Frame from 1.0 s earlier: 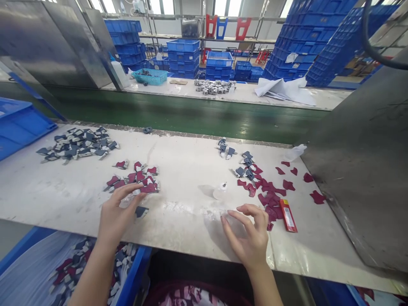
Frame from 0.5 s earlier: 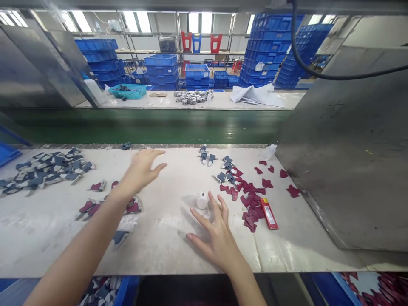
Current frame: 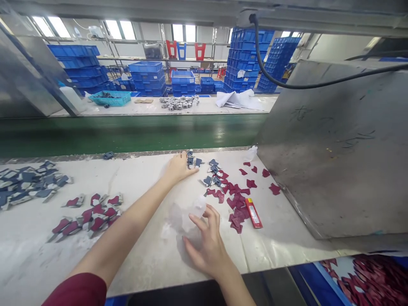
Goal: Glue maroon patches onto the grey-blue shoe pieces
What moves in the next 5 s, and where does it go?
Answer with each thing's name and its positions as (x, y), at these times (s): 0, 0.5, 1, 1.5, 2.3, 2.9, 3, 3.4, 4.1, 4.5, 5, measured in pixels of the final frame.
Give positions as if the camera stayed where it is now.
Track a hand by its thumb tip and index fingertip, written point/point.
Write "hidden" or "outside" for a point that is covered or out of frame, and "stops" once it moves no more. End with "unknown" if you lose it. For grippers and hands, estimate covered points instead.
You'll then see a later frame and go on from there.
translucent glue bottle: (198, 212) (225, 249) (208, 243) (206, 240) (208, 241) (214, 244) (206, 243) (200, 241) (197, 247) (202, 248) (198, 215)
grey-blue shoe piece: (190, 161) (182, 205) (180, 230) stops
left hand: (196, 167)/(189, 157) (175, 206)/(179, 201) (178, 232)/(180, 226) (179, 233)/(180, 227) (179, 232)/(180, 227) (179, 233)/(181, 227) (176, 233)/(181, 226) (173, 235)/(181, 227) (174, 234)/(181, 227) (178, 232)/(181, 226) (179, 231)/(180, 227)
right hand: (191, 235)/(189, 217) (212, 246)/(222, 237) (199, 239)/(202, 228) (199, 234)/(202, 227) (203, 235)/(204, 229) (207, 237)/(208, 231) (202, 238)/(203, 231) (197, 237)/(199, 230) (197, 242)/(196, 236) (202, 240)/(203, 235) (198, 216)/(209, 204)

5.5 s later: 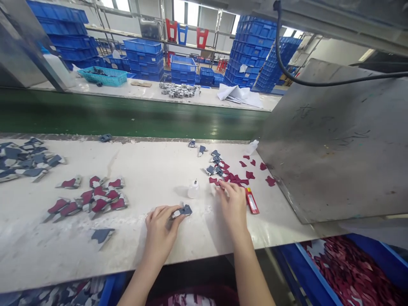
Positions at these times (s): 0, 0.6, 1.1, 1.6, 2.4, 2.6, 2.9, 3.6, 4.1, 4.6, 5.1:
grey-blue shoe piece: (184, 211) (186, 214) (189, 215) (190, 217) (192, 222) (192, 222) (195, 223) (191, 233) (193, 242) stops
maroon patch: (220, 184) (200, 214) (190, 220) (191, 223) (194, 227) (193, 228) (194, 231) (192, 232) (189, 236) (192, 239) (196, 240)
left hand: (182, 215)/(183, 210) (183, 219)/(182, 207) (185, 226)/(184, 209) (189, 228)/(187, 215) (190, 231)/(191, 219) (190, 232)/(191, 221) (190, 235)/(193, 224) (187, 226)/(189, 224) (188, 228)/(196, 231) (192, 234)/(197, 232) (191, 238)/(194, 236)
right hand: (216, 189)/(215, 182) (206, 212)/(208, 213) (197, 219)/(199, 222) (195, 223)/(198, 227) (201, 224)/(195, 218) (200, 225)/(193, 218) (196, 227)/(193, 218) (186, 238)/(191, 223) (187, 243)/(190, 237) (191, 246)/(198, 245) (202, 238)/(198, 250)

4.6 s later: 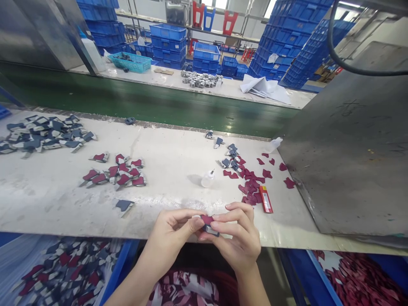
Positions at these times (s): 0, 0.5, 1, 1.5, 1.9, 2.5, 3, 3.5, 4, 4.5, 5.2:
translucent glue bottle: (208, 179) (208, 179) (208, 179) (208, 179) (217, 182) (241, 222) (233, 214) (230, 211) (230, 211) (232, 211) (235, 216)
grey-blue shoe piece: (207, 224) (207, 222) (153, 184) (150, 186) stops
grey-blue shoe piece: (209, 135) (209, 135) (209, 135) (209, 135) (206, 148) (190, 205) (203, 197) stops
maroon patch: (207, 220) (209, 222) (155, 183) (150, 185) stops
left hand: (207, 216)/(212, 216) (205, 220)/(207, 219) (152, 180)/(151, 183) (195, 129)/(209, 130) (204, 147)/(205, 147) (181, 207)/(187, 202) (194, 199)/(200, 196) stops
right hand: (204, 227)/(212, 227) (215, 222)/(211, 231) (203, 203)/(200, 196) (195, 199)/(198, 179) (211, 196)/(208, 183) (226, 220)/(243, 215) (221, 206)/(228, 203) (219, 203)/(224, 200) (219, 203)/(225, 199) (222, 203)/(227, 200) (222, 206)/(227, 204)

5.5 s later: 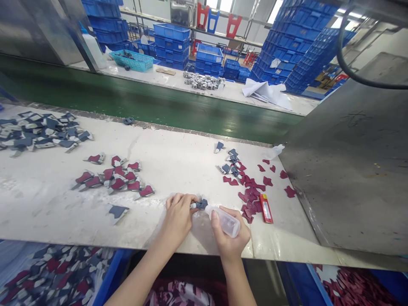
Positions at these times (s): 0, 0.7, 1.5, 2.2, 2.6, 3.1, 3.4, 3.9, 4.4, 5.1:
translucent glue bottle: (226, 222) (223, 223) (242, 228) (206, 183) stops
grey-blue shoe piece: (200, 204) (200, 204) (201, 205) (198, 205) (199, 206) (202, 207) (201, 210) (201, 211) (202, 216) (207, 217)
maroon patch: hidden hidden hidden hidden (251, 203) (204, 212) (200, 214) (201, 217) (203, 222) (208, 220)
left hand: (192, 206)/(198, 203) (193, 207)/(198, 204) (193, 206)/(198, 203) (196, 207)/(196, 203) (195, 207)/(196, 204) (196, 214)/(196, 205) (197, 217)/(196, 208) (197, 218)/(196, 212) (200, 220)/(199, 211) (202, 223)/(203, 215)
right hand: (215, 213)/(219, 211) (214, 213)/(216, 213) (232, 216)/(235, 216) (213, 189)/(222, 177) (244, 193)/(245, 197) (207, 212)/(209, 214) (206, 214)/(207, 216) (205, 217)/(207, 219) (211, 218)/(210, 212) (207, 219)/(200, 214)

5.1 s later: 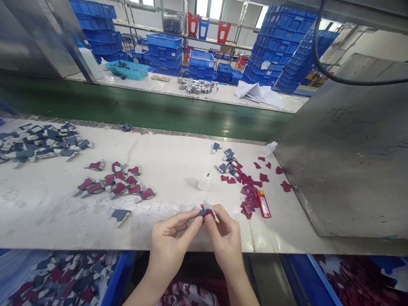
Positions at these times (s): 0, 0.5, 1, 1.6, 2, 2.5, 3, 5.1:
grey-blue shoe piece: (206, 213) (202, 212) (203, 212) (209, 233) (208, 237) (207, 239) (200, 218) (152, 205)
maroon patch: (207, 216) (203, 214) (203, 216) (207, 226) (204, 230) (204, 230) (201, 221) (153, 205)
left hand: (201, 219)/(203, 212) (197, 217)/(199, 212) (198, 222)/(202, 209) (199, 229)/(209, 216) (201, 229)/(210, 224) (202, 230)/(210, 223) (193, 223)/(196, 212) (146, 201)/(149, 193)
right hand: (206, 214)/(199, 211) (206, 212)/(196, 218) (207, 206)/(202, 221) (201, 235)/(204, 227) (202, 242)/(206, 234) (202, 239)/(205, 237) (206, 227)/(206, 211) (191, 202)/(194, 184)

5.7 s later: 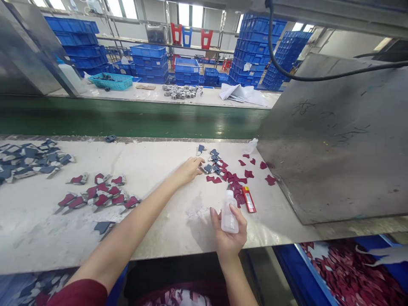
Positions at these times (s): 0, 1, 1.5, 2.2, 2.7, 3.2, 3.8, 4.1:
translucent glue bottle: (229, 213) (231, 215) (226, 219) (212, 217) (214, 219) (216, 221) (205, 220) (207, 221)
grey-blue shoe piece: (207, 169) (190, 214) (185, 212) stops
left hand: (200, 171)/(205, 166) (189, 203)/(189, 209) (186, 216)/(182, 206) (186, 216)/(185, 213) stops
right hand: (213, 213)/(226, 206) (217, 213)/(230, 206) (217, 216)/(225, 206) (206, 213)/(210, 209) (208, 214)/(212, 210) (208, 218)/(212, 213) (199, 217)/(203, 212) (202, 217)/(204, 214)

